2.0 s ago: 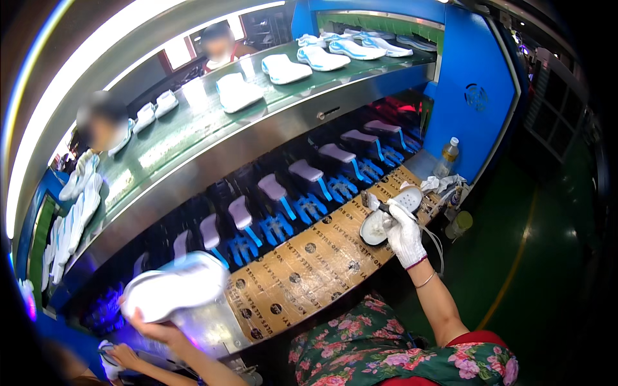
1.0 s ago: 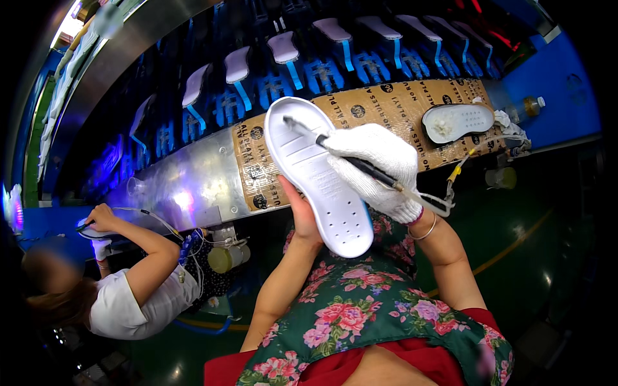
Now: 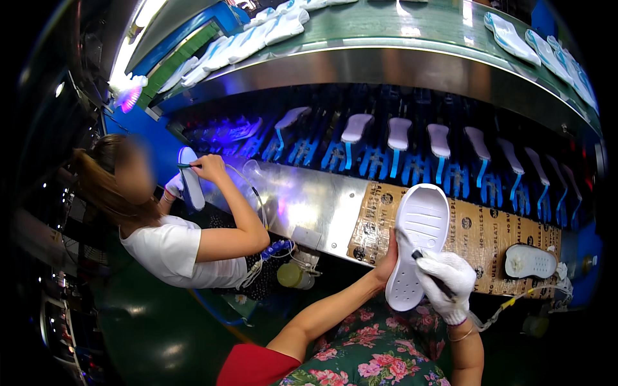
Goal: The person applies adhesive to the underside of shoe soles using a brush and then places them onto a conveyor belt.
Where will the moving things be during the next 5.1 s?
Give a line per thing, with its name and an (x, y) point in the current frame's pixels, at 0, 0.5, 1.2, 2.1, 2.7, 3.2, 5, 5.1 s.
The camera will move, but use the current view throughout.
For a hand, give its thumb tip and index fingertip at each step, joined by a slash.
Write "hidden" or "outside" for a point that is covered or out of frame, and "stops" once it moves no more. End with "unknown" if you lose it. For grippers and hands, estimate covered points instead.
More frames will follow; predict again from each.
adhesive brush with feed tube: (418, 256) (429, 236) (407, 259) (414, 259) (431, 242) (441, 234) (426, 238) (424, 240)
white sole with blue stripe: (418, 243) (401, 212) (401, 193) (439, 223) (386, 234) (418, 241) (417, 200) (418, 200)
left hand: (388, 228)/(429, 228) (367, 202)/(424, 210) (361, 181)/(426, 200) (435, 195)/(445, 214) (361, 211)/(393, 204) (387, 236)/(422, 237) (383, 204)/(439, 202) (384, 204)/(441, 204)
right hand: (423, 272)/(423, 261) (427, 260)/(429, 247) (406, 277)/(408, 269) (414, 276)/(412, 268) (440, 244)/(441, 236) (447, 244)/(447, 230) (425, 259)/(427, 247) (423, 261)/(425, 249)

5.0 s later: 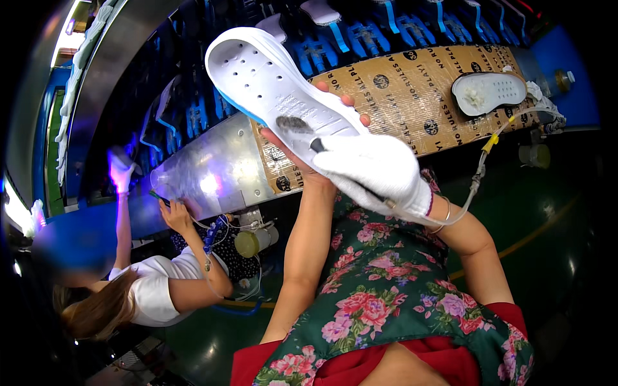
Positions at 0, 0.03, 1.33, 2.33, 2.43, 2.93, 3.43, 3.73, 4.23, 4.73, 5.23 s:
adhesive brush with feed tube: (319, 146) (318, 148) (327, 198) (325, 192) (335, 166) (394, 51) (429, 135) (467, 88) (343, 40) (484, 47) outside
white sole with blue stripe: (288, 104) (288, 104) (295, 100) (348, 90) (340, 84) (346, 116) (326, 110) (341, 114) (353, 148) (361, 116) (386, 133)
left hand: (253, 136)/(318, 88) (253, 135)/(321, 89) (238, 111)/(324, 82) (274, 92)/(349, 79) (273, 87)/(347, 76) (300, 112)/(362, 105) (281, 143)/(338, 105) (293, 142)/(353, 113) (317, 128)/(369, 117) (312, 139)/(376, 115) (360, 150)/(388, 128)
right hand: (337, 169)/(326, 157) (336, 172)/(324, 161) (347, 206)/(337, 199) (347, 202)/(336, 194) (350, 190)/(343, 178) (399, 78)/(394, 61) (442, 143)/(439, 132) (481, 97)/(474, 75) (383, 42)/(369, 13) (512, 51)/(496, 32) (445, 34)/(453, 6)

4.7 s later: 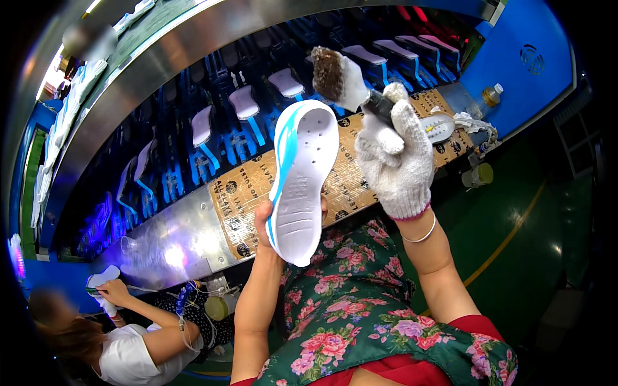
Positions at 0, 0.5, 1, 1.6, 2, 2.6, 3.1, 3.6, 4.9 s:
adhesive brush with feed tube: (379, 104) (339, 69) (430, 77) (408, 135) (409, 138) (421, 126) (330, 192) (287, 204) (271, 265)
white sole with blue stripe: (300, 181) (324, 194) (328, 194) outside outside outside hidden hidden hidden
white sole with blue stripe: hidden hidden hidden (83, 55) (83, 55) (98, 144) (307, 254) (294, 234) (241, 212)
left hand: (261, 203)/(314, 179) (302, 209)/(328, 190) (287, 203)/(339, 195) outside (176, 14)/outside (72, 195)/(57, 194) (275, 227)/(310, 221) (257, 230)/(294, 199) (202, 222)/(267, 198)
right hand: (402, 98)/(388, 88) (344, 106)/(343, 84) (427, 93)/(430, 82) (415, 145)/(417, 137) (417, 144)/(416, 138) (435, 129)/(429, 121) (345, 190)/(338, 175) (302, 218)/(293, 206) (290, 274)/(278, 268)

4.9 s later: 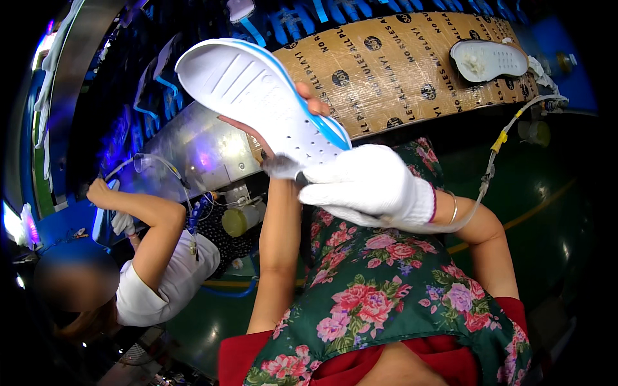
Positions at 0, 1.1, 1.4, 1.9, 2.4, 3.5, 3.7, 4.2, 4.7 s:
adhesive brush with feed tube: (303, 179) (321, 184) (324, 177) (335, 162) (372, 86) (353, 100) (336, 92) (328, 117) (332, 123)
white sole with blue stripe: (266, 104) (329, 96) (353, 113) (347, 122) (342, 106) (326, 105) (325, 91) (323, 83) (316, 76)
left hand: (216, 122)/(304, 87) (278, 54)/(359, 72) (364, 70)/(365, 85) (384, 84)/(366, 94) (325, 86)/(372, 95) (288, 129)/(343, 86) (303, 130)/(359, 92) (299, 120)/(361, 83) (277, 105)/(352, 71)
right hand: (327, 192)/(313, 183) (344, 200)/(330, 190) (345, 192)/(330, 187) (358, 179)/(347, 170) (388, 95)/(381, 80) (376, 135)/(366, 109) (352, 136)/(338, 107) (351, 143)/(342, 118) (349, 154)/(340, 136)

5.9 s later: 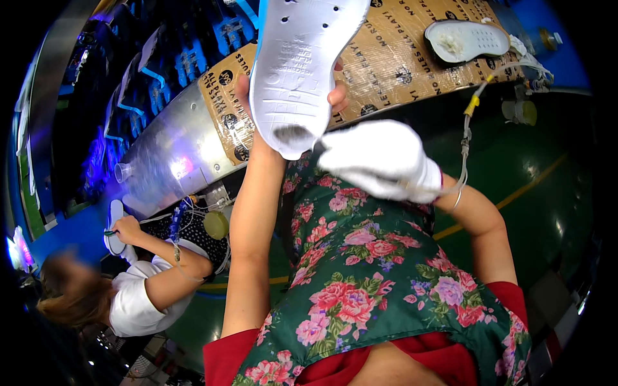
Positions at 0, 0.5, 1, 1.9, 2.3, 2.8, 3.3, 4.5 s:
adhesive brush with feed tube: (320, 147) (311, 180) (314, 159) (408, 97) (425, 88) (410, 86) (395, 70) (294, 94)
white sole with blue stripe: (297, 68) (327, 67) (306, 60) (296, 66) outside hidden hidden hidden
left hand: (223, 84)/(324, 45) (221, 66)/(329, 55) (236, 60)/(326, 44) (251, 115)/(301, 69) (94, 145)/outside unknown
right hand: (339, 173)/(328, 165) (334, 195)/(318, 191) (337, 161)/(328, 147) (422, 102)/(419, 89) (435, 90)/(433, 81) (421, 90)/(419, 82) (409, 71)/(404, 64) (318, 110)/(307, 89)

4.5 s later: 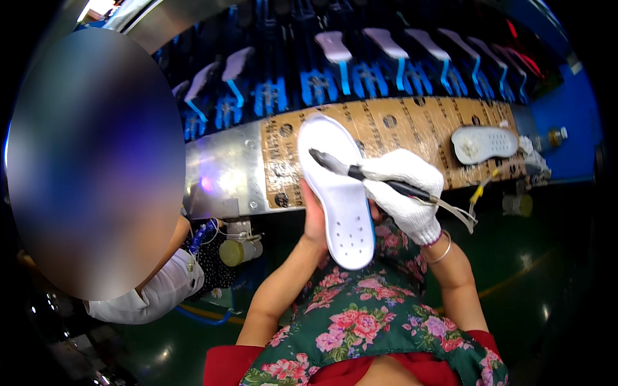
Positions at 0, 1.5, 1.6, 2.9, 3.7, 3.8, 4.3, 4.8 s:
adhesive brush with feed tube: (355, 172) (325, 206) (322, 214) (334, 223) (386, 176) (392, 159) (385, 172) (369, 162)
white sole with blue stripe: (336, 191) (303, 145) (301, 145) (370, 162) (350, 158) (351, 152) (360, 167) (338, 158)
left hand: (293, 181)/(358, 175) (259, 153)/(347, 159) (258, 152)/(345, 157) (360, 123)/(379, 152) (338, 123)/(366, 129) (344, 139)/(372, 140) (316, 155)/(359, 141) (297, 169)/(354, 145)
right hand: (369, 188)/(367, 171) (335, 227)/(326, 220) (338, 227)/(329, 219) (349, 240)/(340, 230) (396, 182)/(392, 171) (404, 166)/(400, 156) (395, 186)/(395, 176) (382, 191)/(377, 171)

